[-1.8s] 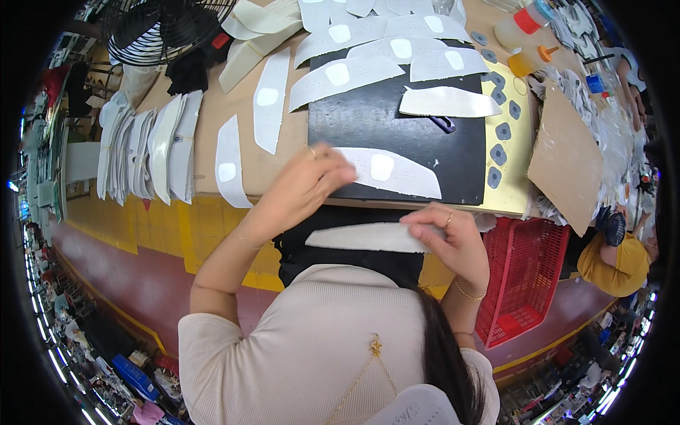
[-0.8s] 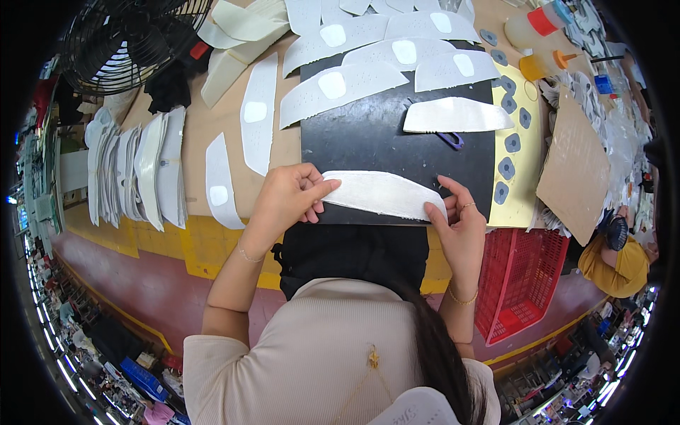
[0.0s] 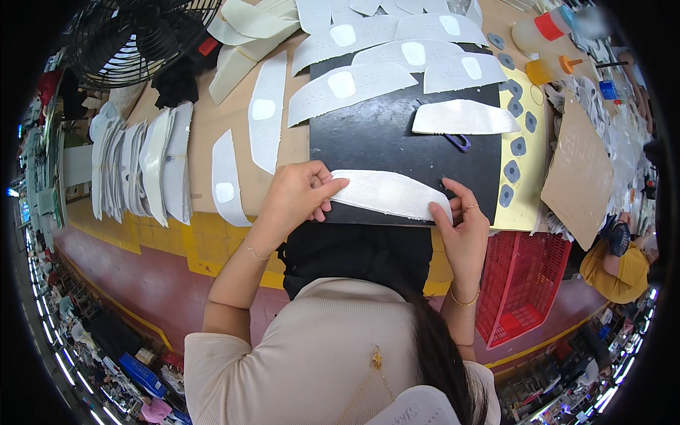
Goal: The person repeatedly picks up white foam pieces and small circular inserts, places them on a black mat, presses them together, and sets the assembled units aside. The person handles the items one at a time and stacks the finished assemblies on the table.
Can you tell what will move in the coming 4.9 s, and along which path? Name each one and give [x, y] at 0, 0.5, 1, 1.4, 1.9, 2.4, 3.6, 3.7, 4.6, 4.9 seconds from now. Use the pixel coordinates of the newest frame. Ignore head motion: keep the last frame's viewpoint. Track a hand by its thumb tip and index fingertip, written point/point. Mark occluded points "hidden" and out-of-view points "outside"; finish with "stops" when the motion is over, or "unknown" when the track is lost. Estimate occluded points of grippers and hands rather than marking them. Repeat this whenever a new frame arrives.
cream curved foam piece: [389, 194] [388, 193] [385, 191] [389, 189] [376, 190] [401, 188] [153, 170] [155, 161] stops
small stack of cream foam pieces: [464, 117] [464, 117] [464, 117] [464, 117] [464, 117] [464, 117] [464, 117] [464, 117] [530, 160] [486, 212]
white perforated fabric piece with patch: [343, 85] [343, 85] [343, 85] [343, 85] [343, 85] [343, 85] [343, 85] [343, 85] [350, 101] [344, 130]
left hand: [346, 181]/[330, 191] [344, 180]/[328, 191] [358, 204]/[350, 169] [389, 231]/[401, 185] [347, 224]/[326, 169] [380, 199]/[373, 155] [148, 181]/[141, 174] [151, 185]/[141, 181] [371, 154]/[344, 107] [360, 190]/[340, 149]
right hand: [433, 206]/[445, 182] [431, 206]/[445, 180] [398, 214]/[419, 171] [382, 219]/[393, 178] [401, 230]/[428, 185] [411, 234]/[441, 193] [467, 184]/[477, 162] [487, 159]/[498, 139] [575, 185]/[569, 174] [535, 193]/[526, 187]

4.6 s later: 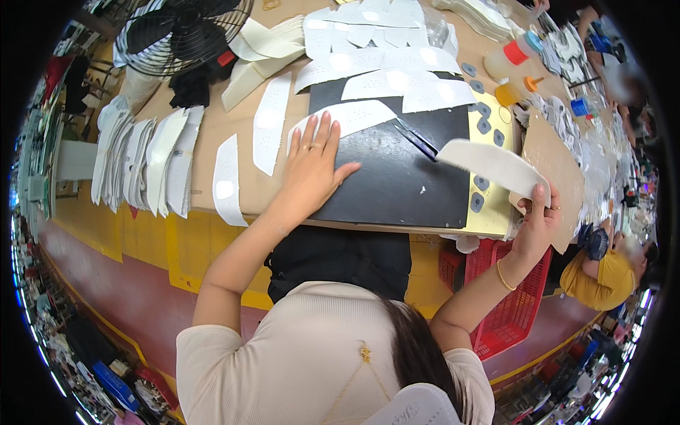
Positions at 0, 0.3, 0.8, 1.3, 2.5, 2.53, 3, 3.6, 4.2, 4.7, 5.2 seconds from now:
small stack of cream foam pieces: [494, 166] [456, 212] [424, 174] [400, 204] [372, 189] [372, 190] [373, 189] [376, 187] [378, 187] [385, 187] [385, 192]
white perforated fabric piece with patch: [340, 118] [334, 142] [346, 155] [373, 180] hidden hidden hidden hidden hidden hidden [382, 171]
purple thread snips: [416, 140] [416, 140] [450, 135] [456, 141] stops
left hand: [355, 165]/[335, 124] [344, 197]/[330, 159] [373, 182]/[364, 143] [359, 211]/[367, 203] [332, 188]/[321, 200] [332, 188]/[321, 200] [331, 188]/[318, 200] [334, 189]/[329, 163] [363, 219]/[367, 176] [362, 203]/[366, 161] [364, 214]/[363, 173]
right hand: [538, 184]/[533, 177] [500, 194]/[493, 191] [470, 153]/[459, 147] [460, 205]/[450, 198] [425, 195]/[426, 200] [425, 195]/[426, 200] [423, 195]/[426, 201] [416, 194]/[426, 169] [381, 221]/[393, 181] [416, 205]/[436, 190] [433, 214]/[436, 207]

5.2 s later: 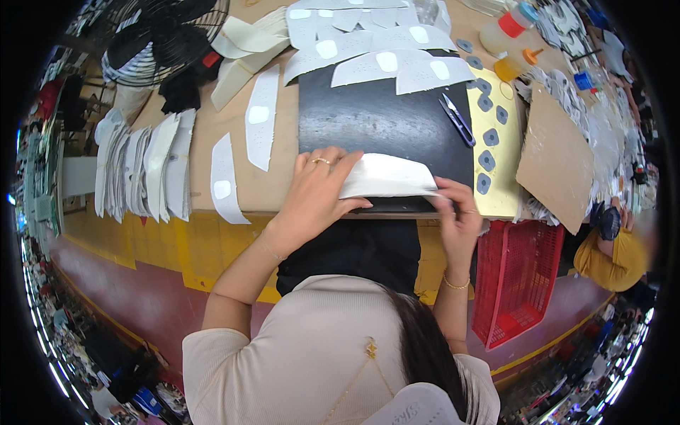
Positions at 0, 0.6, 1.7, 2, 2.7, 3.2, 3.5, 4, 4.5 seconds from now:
small stack of cream foam pieces: [385, 177] [457, 135] [470, 138] [506, 153] [369, 227] [369, 197] stops
white perforated fabric piece with patch: [380, 156] [313, 158] [157, 164] stops
white perforated fabric piece with patch: [222, 186] [222, 186] [241, 189] [389, 200] [368, 190] [363, 176] [363, 176] hidden hidden
left hand: [364, 202]/[360, 159] [289, 173]/[286, 157] [251, 180]/[239, 164] [377, 194]/[384, 172] [323, 185]/[327, 178] [325, 190]/[320, 199] [323, 190]/[315, 198] stops
right hand: [438, 197]/[441, 190] [483, 173]/[483, 168] [493, 173]/[489, 168] [516, 188]/[514, 181] [421, 218]/[417, 213] [416, 197]/[418, 199] [413, 191]/[419, 197] stops

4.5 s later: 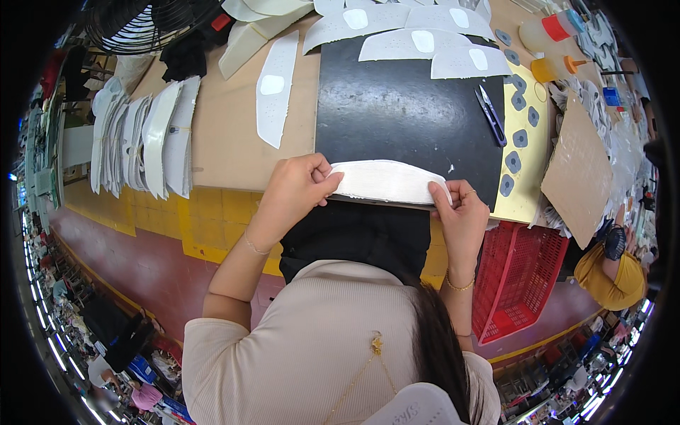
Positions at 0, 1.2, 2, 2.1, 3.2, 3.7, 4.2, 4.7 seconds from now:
small stack of cream foam pieces: [387, 182] [399, 181] [400, 212] [408, 216] [472, 147] [475, 143] [565, 201] [418, 212]
white perforated fabric piece with patch: hidden hidden [413, 186] [411, 186] [153, 145] [156, 138] stops
white perforated fabric piece with patch: [273, 86] [273, 86] [273, 86] [273, 86] [273, 86] [279, 88] [443, 175] [409, 159]
left hand: [339, 176]/[326, 180] [380, 205]/[382, 157] [368, 204]/[377, 165] [368, 204]/[377, 166] [215, 129]/[176, 117] [274, 113]/[259, 99] [406, 176]/[419, 145] [365, 210]/[369, 197]
right hand: [432, 184]/[441, 190] [413, 217]/[432, 176] [426, 249]/[436, 248] [432, 257]/[443, 256] [502, 167]/[504, 160] [499, 173]/[498, 161] [536, 212]/[537, 195] [463, 227]/[480, 213]

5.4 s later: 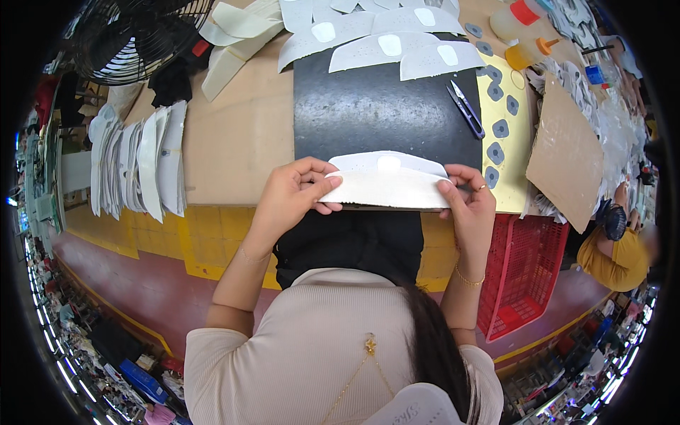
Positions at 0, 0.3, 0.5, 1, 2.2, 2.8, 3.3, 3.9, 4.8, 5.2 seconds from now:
small stack of cream foam pieces: [386, 190] [384, 174] [384, 174] [384, 175] [382, 173] [396, 173] [385, 172] [395, 189] [393, 208] [390, 209]
white perforated fabric piece with patch: [388, 164] [388, 164] hidden hidden hidden hidden hidden [417, 177] [416, 170] [418, 180]
left hand: [337, 175]/[336, 173] [336, 166]/[330, 171] [336, 166]/[329, 172] [337, 166]/[330, 173] [309, 152]/[295, 154] [319, 207]/[334, 180] [322, 204]/[334, 182] [374, 189]/[372, 150] [367, 190]/[402, 173] [376, 194]/[391, 191]
right hand: [439, 182]/[443, 170] [434, 175]/[443, 161] [434, 175]/[442, 162] [433, 175]/[443, 161] [433, 173]/[447, 145] [346, 213]/[347, 164] [417, 206]/[431, 166] [407, 221]/[409, 212] [395, 234]/[398, 229] [394, 240]/[393, 226]

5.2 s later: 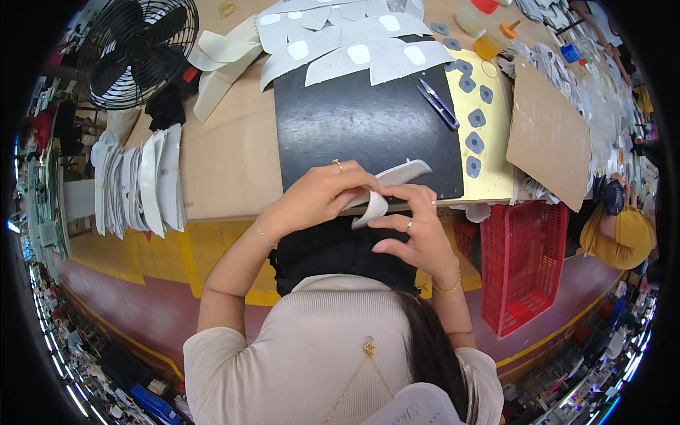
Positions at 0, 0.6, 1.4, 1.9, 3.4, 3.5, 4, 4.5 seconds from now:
small stack of cream foam pieces: [374, 206] [346, 248] [356, 252] [375, 229] [352, 216] [376, 206] [370, 202] [376, 240]
white perforated fabric piece with patch: [395, 174] [387, 222] [380, 227] [381, 197] [381, 185] [381, 178] [376, 161] [377, 192]
left hand: [359, 193]/[372, 189] [328, 223]/[350, 230] [355, 233]/[379, 231] [349, 216]/[372, 206] [380, 175]/[374, 175] [375, 168]/[369, 169] [374, 162]/[369, 156] [353, 227]/[358, 215]
right hand: [381, 236]/[378, 222] [398, 209]/[396, 197] [382, 222]/[378, 212] [395, 199]/[399, 191] [395, 199]/[393, 202] [393, 203]/[391, 204] [387, 193]/[385, 183] [380, 225]/[377, 208]

